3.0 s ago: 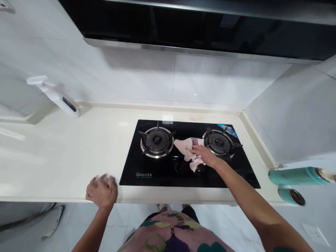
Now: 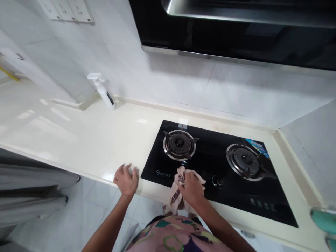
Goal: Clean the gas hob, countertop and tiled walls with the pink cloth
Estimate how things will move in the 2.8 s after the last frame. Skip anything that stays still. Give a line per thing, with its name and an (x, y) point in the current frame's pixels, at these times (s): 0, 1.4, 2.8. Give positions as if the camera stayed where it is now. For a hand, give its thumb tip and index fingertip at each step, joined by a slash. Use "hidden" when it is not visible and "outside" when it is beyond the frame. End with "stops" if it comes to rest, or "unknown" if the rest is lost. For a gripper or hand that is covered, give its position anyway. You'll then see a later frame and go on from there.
pink cloth: (182, 187) (198, 171) (203, 158)
left hand: (134, 168)/(130, 166) (192, 169)/(197, 158) (201, 168)/(201, 158)
right hand: (179, 182)/(182, 179) (251, 201)/(250, 200) (252, 203)/(251, 201)

